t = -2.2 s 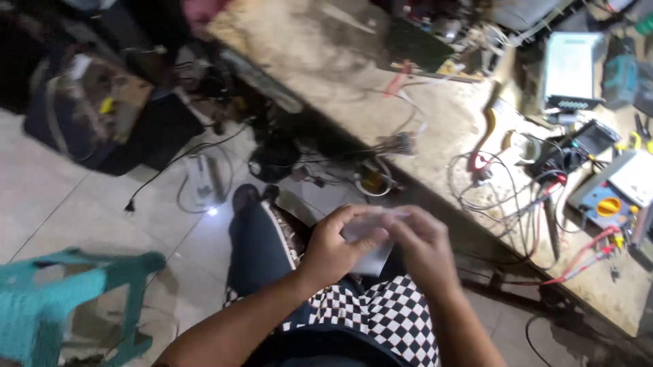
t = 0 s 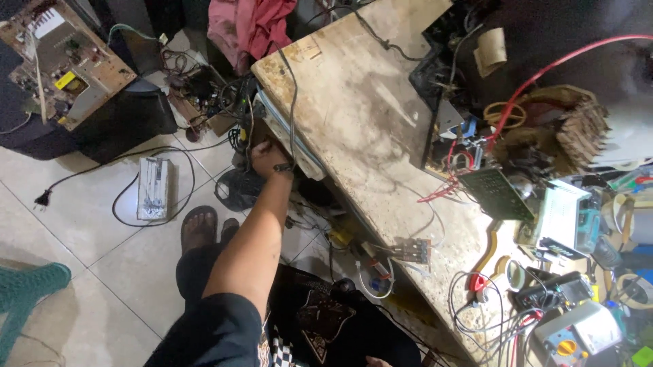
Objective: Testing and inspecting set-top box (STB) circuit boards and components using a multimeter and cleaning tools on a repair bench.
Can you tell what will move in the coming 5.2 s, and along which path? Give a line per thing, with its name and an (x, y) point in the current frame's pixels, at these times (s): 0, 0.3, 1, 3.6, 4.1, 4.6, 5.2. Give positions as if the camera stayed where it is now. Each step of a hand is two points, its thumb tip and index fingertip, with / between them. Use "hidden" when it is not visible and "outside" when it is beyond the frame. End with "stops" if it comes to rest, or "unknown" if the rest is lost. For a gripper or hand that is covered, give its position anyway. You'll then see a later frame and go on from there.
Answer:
black CRT television: (561, 102) (561, 102) (561, 102) outside outside outside (567, 46)
black TV power cord: (293, 107) (274, 115) (501, 81) hidden hidden hidden (260, 145)
small brown circuit board with white wire: (412, 251) (412, 251) (412, 251) (412, 251) (412, 251) (412, 251) (360, 146)
left hand: (266, 139)/(265, 155) (273, 172)/(272, 167) outside unknown

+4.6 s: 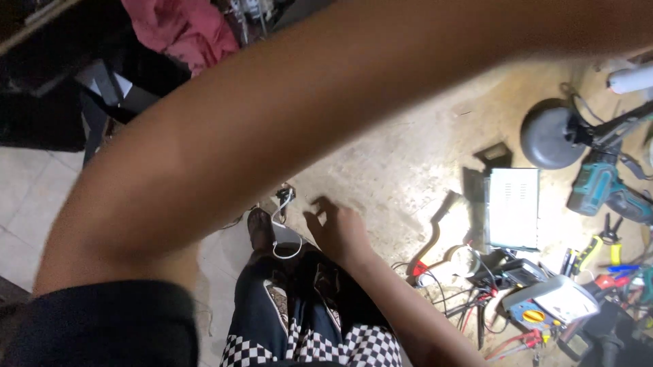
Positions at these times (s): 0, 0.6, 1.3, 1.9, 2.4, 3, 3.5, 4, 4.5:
black CRT television: (383, 85) (340, 115) stops
black TV power cord: hidden (227, 198) (208, 221) (226, 197) (232, 191) (224, 191) (226, 223) (191, 134) (202, 144)
small brown circuit board with white wire: (286, 194) (275, 190) (227, 173) stops
right hand: (306, 215)/(309, 207) (264, 207)/(275, 187) (319, 236)/(328, 229) (306, 242)/(317, 235) (300, 245)/(313, 237) (299, 247)/(312, 238) (300, 246)/(313, 238) (305, 240)/(318, 234) (303, 240)/(316, 234)

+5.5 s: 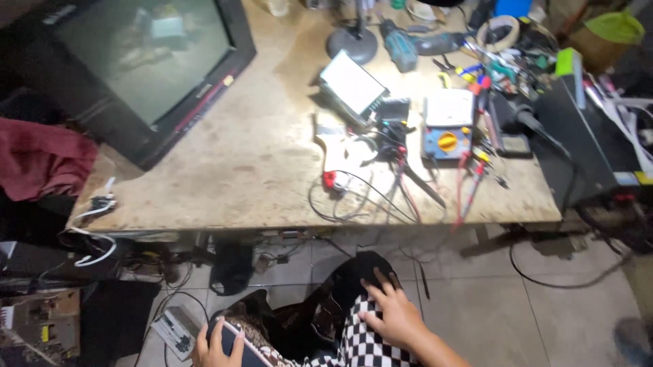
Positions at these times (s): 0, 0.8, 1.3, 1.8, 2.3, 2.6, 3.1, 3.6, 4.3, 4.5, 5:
paintbrush with red-tipped handle: (331, 151) (331, 147) (220, 167) (175, 188) stops
white magnifying glass: (352, 158) (352, 158) (352, 158) (352, 158) (332, 151) (256, 145) (193, 175) stops
vented metal set-top box cover: (353, 84) (353, 84) (353, 84) (353, 84) (353, 84) (353, 84) (353, 84) (352, 83) (286, 136) (279, 139) (279, 143)
set-top box metal chassis: (342, 104) (342, 104) (342, 104) (342, 104) (342, 104) (342, 104) (342, 104) (351, 115) (283, 164) (273, 167) (271, 169)
green set-top box circuit board: hidden hidden hidden hidden hidden hidden hidden hidden (301, 176) (290, 179) (286, 182)
black digital multimeter: (393, 124) (393, 124) (393, 124) (393, 124) (393, 124) (393, 124) (393, 124) (390, 117) (412, 123) (401, 120) (363, 140)
black test probe with lead: hidden hidden hidden hidden hidden hidden hidden hidden (389, 115) (379, 114) (340, 132)
left hand: (242, 332)/(224, 321) (339, 146)/(321, 139) (223, 180)/(210, 171) (282, 170)/(284, 163) (335, 168)/(324, 168) (262, 165)/(247, 169) (237, 171)/(220, 159) (347, 136)/(348, 115) (280, 187)/(277, 164) (286, 194)/(265, 166) (352, 203)/(332, 185)
right hand: (360, 316)/(361, 283) (397, 297)/(403, 275) (398, 282)/(404, 261) (383, 278)/(389, 258) (382, 277)/(387, 257) (385, 283)/(392, 261) (393, 141)/(415, 105) (376, 139)/(397, 90) (393, 129)/(424, 84) (382, 116)/(409, 92) (352, 154)/(363, 99)

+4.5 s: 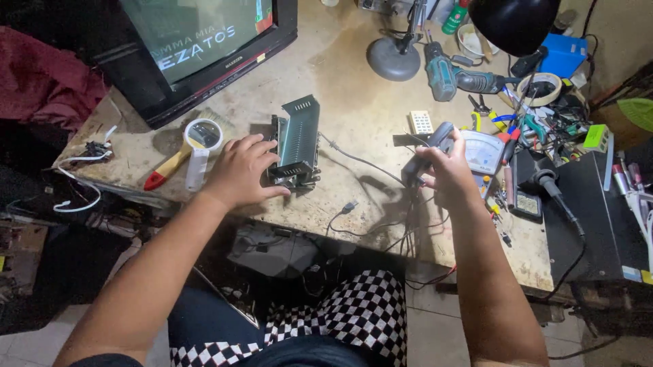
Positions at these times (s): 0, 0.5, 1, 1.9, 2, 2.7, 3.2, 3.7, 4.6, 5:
vented metal set-top box cover: (299, 136) (298, 140) (298, 140) (298, 140) (298, 140) (298, 140) (298, 140) (298, 140) (302, 112) (326, 92)
set-top box metal chassis: (286, 163) (282, 164) (282, 164) (282, 164) (282, 164) (282, 164) (282, 164) (276, 156) (298, 177) (296, 159)
green set-top box circuit board: (300, 180) (296, 184) (296, 184) (296, 184) (296, 184) (296, 184) (296, 184) (296, 184) (300, 180) (309, 163)
black digital multimeter: (428, 153) (386, 164) (350, 186) (456, 69) (447, 68) (406, 117) (397, 116) stops
black test probe with lead: (408, 141) (366, 149) (375, 205) (433, 290) (440, 288) (443, 270) (444, 105) (427, 149) stops
left hand: (291, 194)/(277, 159) (361, 227)/(343, 200) (333, 179)/(359, 185) (427, 50)/(476, 67) (426, 46)/(458, 68) (398, 98)/(388, 124) (376, 172)/(376, 166) (298, 199)/(269, 160) (286, 157)/(288, 156) (303, 115)/(309, 111)
right hand: (413, 145)/(444, 127) (373, 176)/(399, 122) (380, 215)/(376, 204) (458, 297)/(444, 288) (447, 297)/(437, 288) (453, 276)/(446, 265) (451, 115)/(448, 113) (329, 154)/(333, 143) (320, 160)/(321, 153) (320, 161)/(322, 155)

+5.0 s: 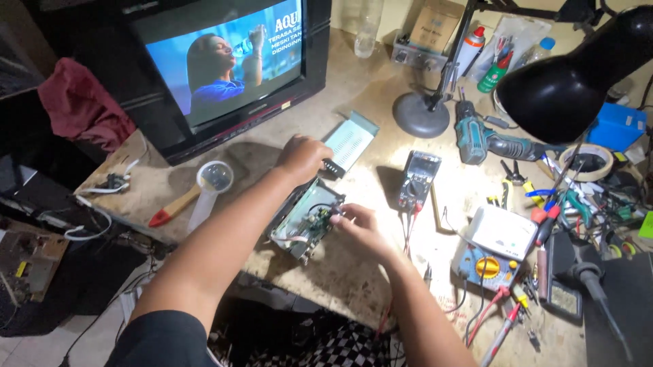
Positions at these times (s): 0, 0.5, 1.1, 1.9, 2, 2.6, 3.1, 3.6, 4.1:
set-top box metal chassis: (304, 214) (306, 210) (309, 211) (312, 217) (313, 216) (288, 180) (292, 178) (292, 179) (297, 171)
green set-top box circuit board: (314, 224) (314, 227) (320, 231) (329, 235) (330, 234) (331, 225) (318, 234) (318, 229) (312, 225)
left hand: (322, 165)/(328, 161) (295, 199)/(285, 184) (283, 224)/(281, 214) (301, 212)/(294, 206) (303, 214)/(294, 202) (287, 196)/(255, 166) (300, 204)/(269, 179) (290, 221)/(273, 200) (290, 210)/(274, 189)
right hand: (329, 219)/(333, 212) (327, 220)/(334, 214) (347, 222)/(344, 208) (348, 225)/(344, 208) (350, 226)/(345, 207) (354, 223)/(351, 201) (351, 239)/(352, 233) (349, 259)/(342, 218) (353, 233)/(350, 215)

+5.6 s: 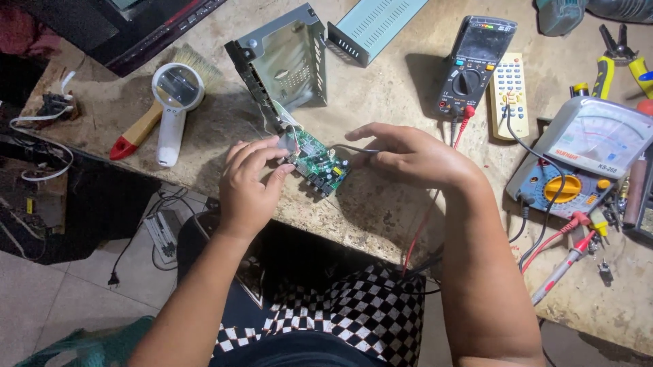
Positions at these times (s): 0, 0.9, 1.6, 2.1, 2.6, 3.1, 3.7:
left hand: (294, 165)/(286, 155) (296, 166)/(282, 155) (276, 167)/(273, 153) (263, 167)/(272, 156) (281, 177)/(276, 150) (281, 167)/(271, 156) (282, 169)/(272, 171)
right hand: (377, 164)/(345, 147) (351, 177)/(343, 157) (349, 166)/(341, 138) (342, 163)/(341, 135) (344, 196)/(337, 141) (348, 186)/(339, 143) (347, 187)/(341, 130)

